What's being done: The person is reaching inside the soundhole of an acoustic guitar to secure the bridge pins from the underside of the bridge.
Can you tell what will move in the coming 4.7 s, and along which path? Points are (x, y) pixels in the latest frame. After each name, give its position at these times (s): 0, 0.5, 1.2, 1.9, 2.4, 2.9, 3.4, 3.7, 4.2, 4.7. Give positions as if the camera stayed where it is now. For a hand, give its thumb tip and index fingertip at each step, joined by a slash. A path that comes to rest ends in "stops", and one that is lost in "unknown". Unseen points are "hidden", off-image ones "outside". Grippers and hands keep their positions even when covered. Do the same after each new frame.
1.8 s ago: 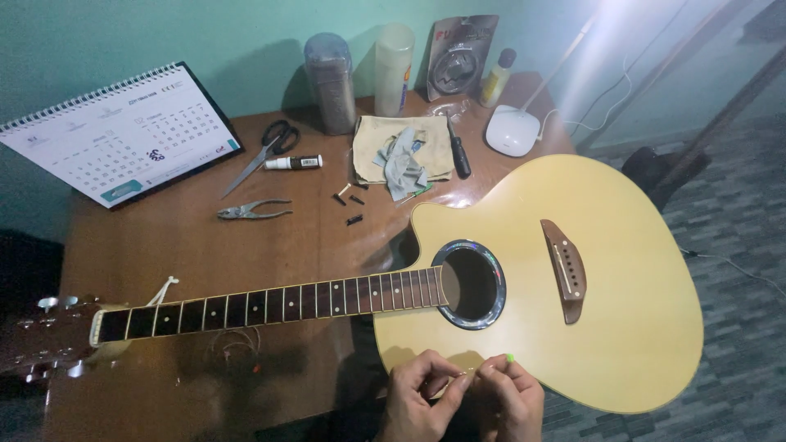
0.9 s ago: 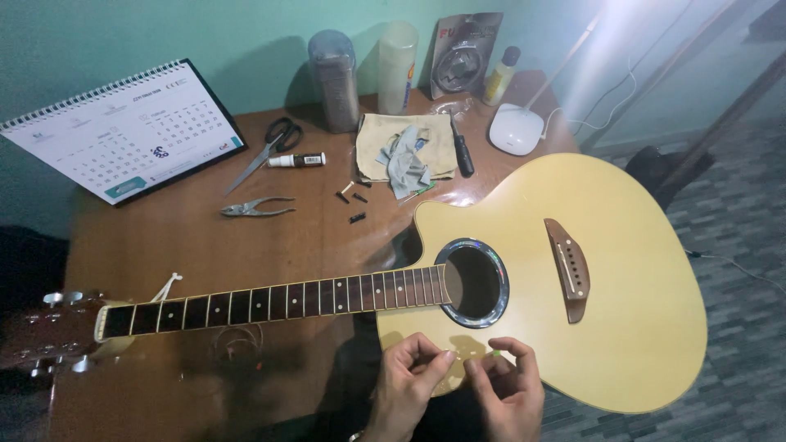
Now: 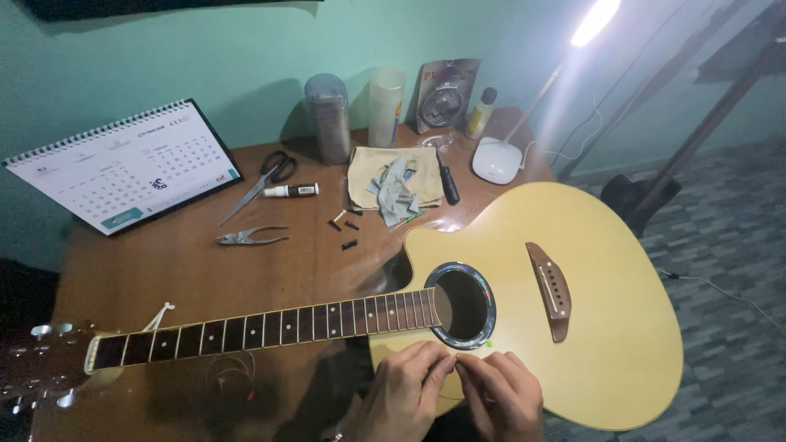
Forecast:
thin guitar string with green end: (452, 374) (455, 389) (453, 374) (446, 387) (445, 383) (443, 388) (450, 391) (441, 393) (441, 387) (450, 393)
left hand: (449, 356)/(446, 372) (450, 375)/(445, 393) (432, 335)/(430, 367) (432, 349)/(429, 384) (435, 357)/(428, 389) (421, 355)/(416, 389) (429, 355)/(416, 386) (421, 358)/(420, 391) (405, 345)/(435, 355) (436, 355)/(431, 383)
right hand: (459, 370)/(461, 353) (461, 386)/(457, 390) (453, 373)/(480, 347) (450, 386)/(443, 387) (456, 368)/(453, 351) (471, 388)/(464, 371) (465, 368)/(471, 355) (469, 390)/(451, 389) (468, 380)/(472, 360) (465, 376)/(465, 362)

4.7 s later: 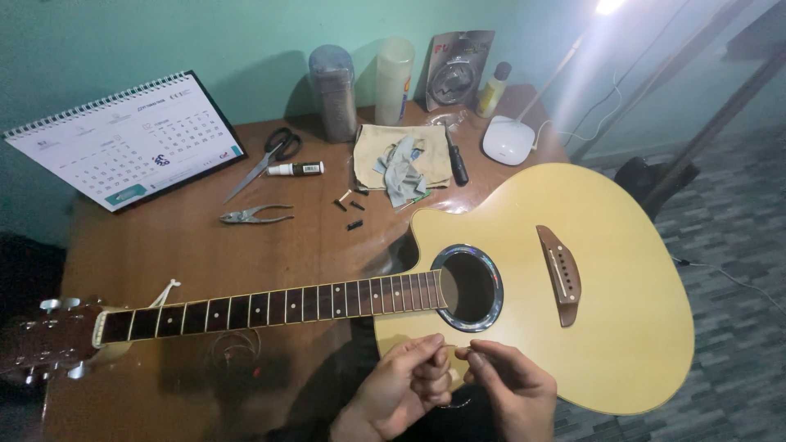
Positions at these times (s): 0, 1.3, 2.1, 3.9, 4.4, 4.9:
thin guitar string with green end: (454, 374) (464, 373) (396, 367) hidden hidden hidden
left hand: (440, 337)/(435, 364) (444, 356)/(467, 358) (379, 341)/(390, 353) (334, 351)/(327, 345) (370, 364)/(376, 356) (345, 371)/(348, 352)
right hand: (470, 358)/(470, 344) (491, 345)/(485, 339) (415, 363)/(413, 355) unknown

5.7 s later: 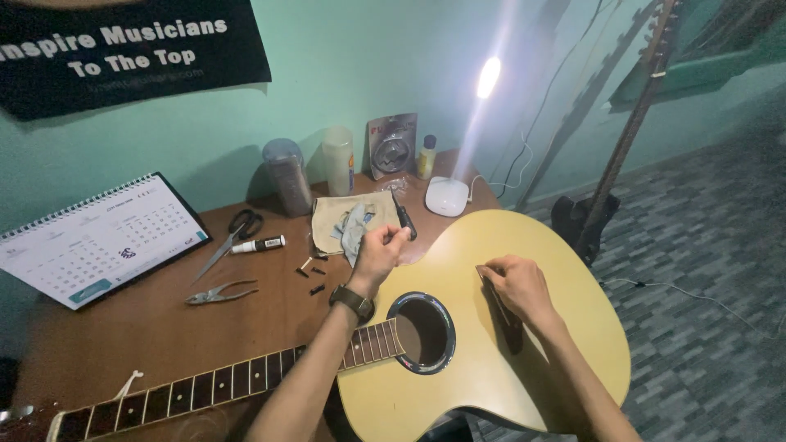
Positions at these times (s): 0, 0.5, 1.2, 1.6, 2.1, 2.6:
thin guitar string with green end: (430, 239) (383, 254) (308, 262) (317, 268) hidden hidden
left hand: (405, 229)/(407, 239) (274, 277)/(291, 292) (118, 298)/(133, 300) (167, 295)/(168, 300) (449, 303)/(448, 308) (418, 307)/(436, 311)
right hand: (479, 268)/(481, 266) (506, 259)/(499, 261) (494, 284)/(494, 279) (497, 288)/(507, 293) (493, 286)/(500, 291) (499, 282)/(505, 290)

